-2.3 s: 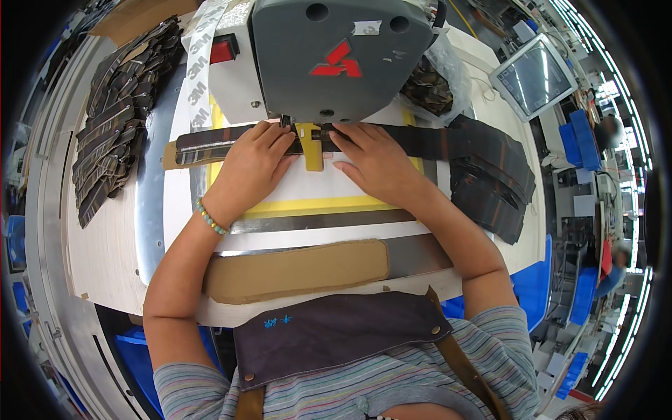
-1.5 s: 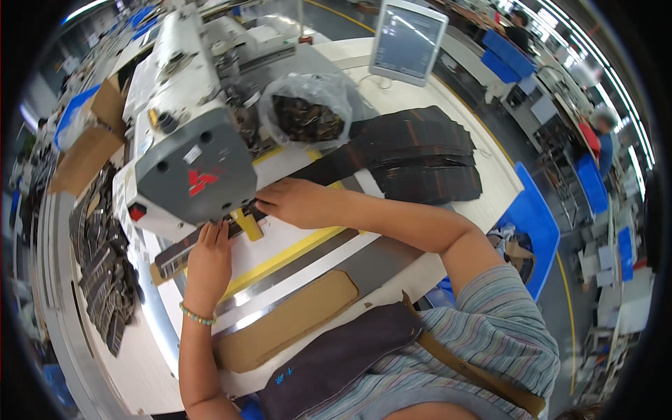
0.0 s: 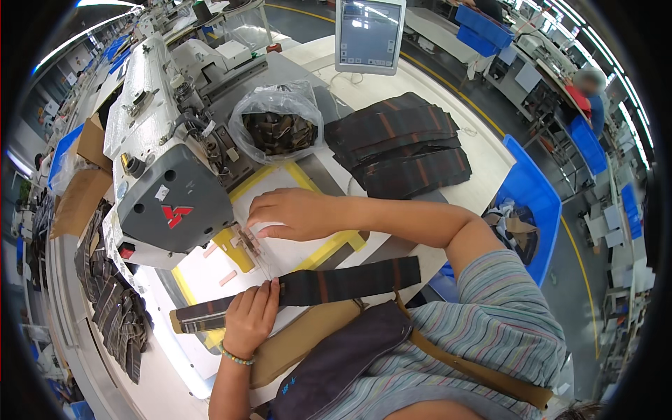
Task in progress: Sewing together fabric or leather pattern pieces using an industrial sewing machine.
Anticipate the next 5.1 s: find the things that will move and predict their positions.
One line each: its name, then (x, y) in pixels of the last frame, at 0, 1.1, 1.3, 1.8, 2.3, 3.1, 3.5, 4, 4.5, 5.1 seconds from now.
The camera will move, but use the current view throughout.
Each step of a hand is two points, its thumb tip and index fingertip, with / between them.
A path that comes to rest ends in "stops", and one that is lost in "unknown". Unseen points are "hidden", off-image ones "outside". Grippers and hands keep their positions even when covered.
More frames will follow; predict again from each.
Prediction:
dark plaid zippered fabric strip: (297, 289) (288, 291) (280, 288) (274, 283) (216, 347) (247, 305) (246, 308) (209, 294) (181, 302) (178, 301)
green thread snips: hidden (275, 265) (275, 256) (271, 252) (303, 205) stops
left hand: (271, 296)/(273, 279) (275, 297)/(275, 283) (265, 294)/(267, 281) (258, 292)/(260, 278) (213, 339)/(187, 305) (132, 337)/(135, 336) (264, 307)/(247, 283) (216, 283)/(209, 278) (211, 269)/(206, 270) (209, 260)/(205, 260)
right hand: (267, 242)/(251, 228) (275, 270)/(272, 263) (284, 268)/(274, 259) (282, 259)/(282, 245) (235, 275)/(223, 282) (293, 286)/(295, 280) (263, 301)/(258, 294) (301, 98)/(300, 85) (316, 119)/(315, 98) (271, 233)/(254, 223)

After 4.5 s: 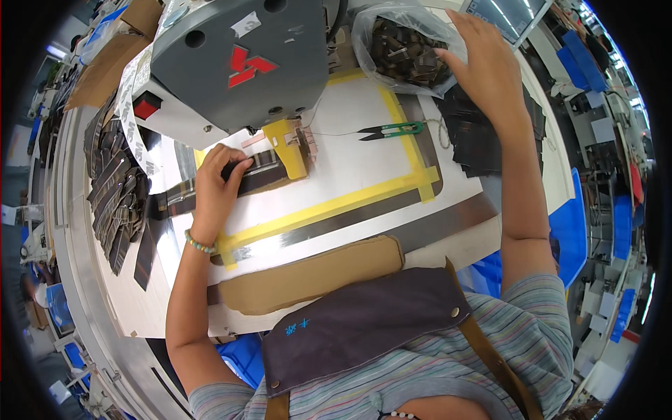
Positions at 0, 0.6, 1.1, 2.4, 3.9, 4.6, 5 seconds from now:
dark plaid zippered fabric strip: (194, 193) (192, 190) (191, 186) (219, 175) (204, 178) (208, 177) (209, 176)
left hand: (244, 163)/(237, 162) (246, 151)/(241, 151) (246, 148)/(243, 146) (228, 153)/(227, 154) (259, 182)/(252, 152) (265, 191)/(258, 160) (264, 196)/(257, 160)
right hand: (436, 48)/(442, 28) (332, 144)/(318, 126) (330, 171)/(308, 153) (324, 170)/(306, 156) (322, 163)/(309, 155) (325, 163)/(310, 151) (328, 161)/(311, 149)

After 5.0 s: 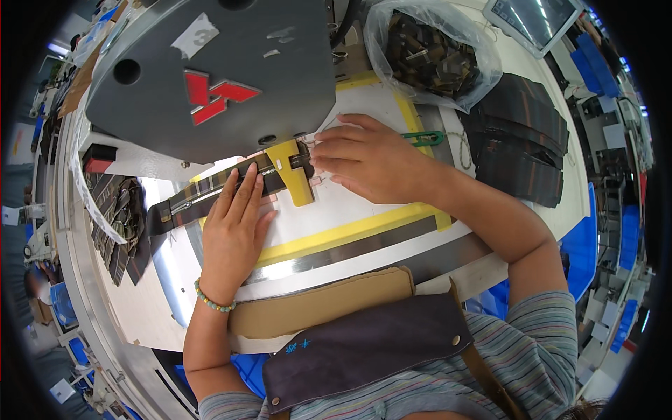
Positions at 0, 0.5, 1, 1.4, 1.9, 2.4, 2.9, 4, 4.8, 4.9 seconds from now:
small dark fabric tab: hidden hidden hidden hidden hidden (423, 42) (406, 59) (287, 166) stops
left hand: (266, 214)/(257, 176) (265, 217)/(261, 176) (267, 215)/(262, 175) (269, 217)/(262, 176) (271, 218)/(262, 176) (269, 217)/(258, 177) (271, 218)/(265, 179) (293, 211)/(287, 177) (299, 208)/(292, 166) (299, 206)/(292, 163)
right hand: (337, 179)/(318, 165) (331, 181)/(315, 169) (334, 183)/(317, 169) (335, 187)/(319, 171) (336, 188)/(320, 171) (421, 59)/(415, 47) (408, 74)/(407, 65) (323, 170)/(320, 166) (339, 182)/(321, 157) (335, 190)/(316, 162)

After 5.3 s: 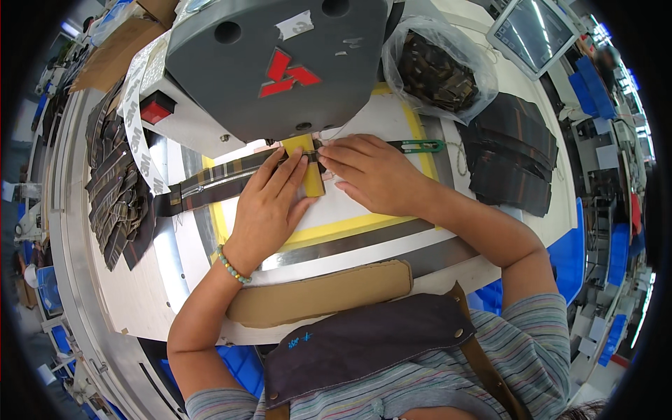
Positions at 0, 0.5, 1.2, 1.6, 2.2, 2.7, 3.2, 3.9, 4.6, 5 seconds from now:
dark plaid zippered fabric strip: (212, 183) (213, 182) (210, 169) (208, 171) (205, 181) (210, 178) (199, 185) (235, 197) (317, 191) (322, 187)
small dark fabric tab: (312, 156) (318, 156) (322, 138) (321, 138) (315, 153) stops
left hand: (306, 201)/(304, 159) (303, 200)/(306, 160) (306, 174)/(308, 136) (309, 179)/(308, 141) (154, 220)/(146, 210) (165, 213)/(157, 208) (122, 230)/(115, 225) (255, 242)/(259, 239) (313, 237)/(301, 207) (339, 239)/(340, 211)
right hand: (341, 188)/(326, 160) (341, 175)/(335, 136) (341, 158)/(338, 120) (344, 161)/(340, 125) (351, 172)/(343, 137) (367, 292)/(306, 267) (501, 396)/outside (438, 130)/(418, 109) (375, 180)/(367, 178) (340, 166)/(333, 152)

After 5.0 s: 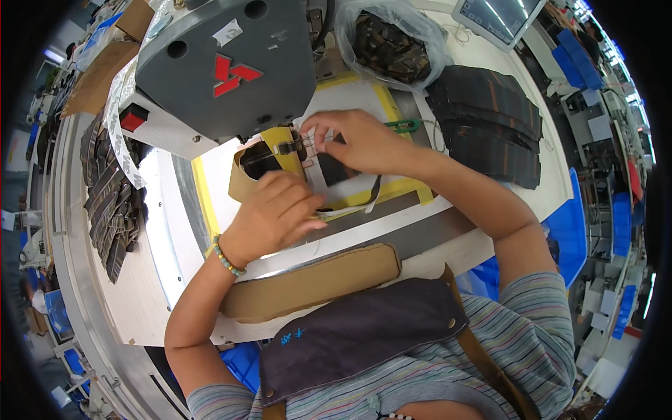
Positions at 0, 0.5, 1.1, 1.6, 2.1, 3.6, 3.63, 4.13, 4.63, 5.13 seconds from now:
dark plaid zippered fabric strip: (299, 178) (308, 173) (308, 171) (309, 170) (310, 170) (306, 170) (306, 169) (303, 165) (297, 149) (291, 153)
left hand: (321, 228)/(318, 200) (304, 202)/(295, 175) (301, 188)/(298, 156) (300, 186)/(296, 157) (300, 185)/(298, 151) (283, 179)/(281, 149) (284, 179)/(281, 149) (282, 172)/(278, 142) (270, 145)/(260, 138) (274, 144)/(262, 132)
right hand: (314, 157)/(307, 145) (318, 151)/(318, 142) (310, 135)/(309, 127) (307, 134)/(306, 126) (308, 132)/(306, 126) (336, 155)/(311, 160) (336, 155)/(312, 160) (328, 150)/(305, 154) (321, 129)/(303, 124) (318, 133)/(311, 125)

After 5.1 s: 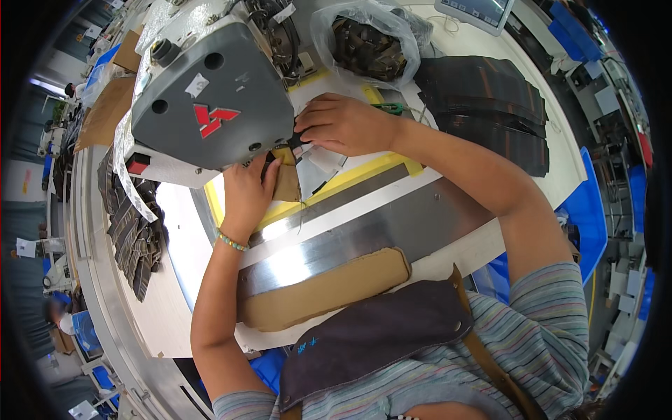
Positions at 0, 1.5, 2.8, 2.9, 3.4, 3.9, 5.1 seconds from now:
dark plaid zippered fabric strip: (294, 168) (303, 188) (310, 189) (309, 189) (303, 190) (300, 189) (309, 191)
left hand: (277, 161)/(265, 151) (285, 159)/(282, 168) (294, 171)/(286, 168) (293, 167)/(283, 169) (289, 160)/(281, 171) (283, 161)/(281, 168) (297, 193)/(302, 162)
right hand: (316, 146)/(309, 140) (332, 175)/(310, 171) (330, 165)/(309, 155) (331, 167)/(308, 159) (329, 175)/(307, 167) stops

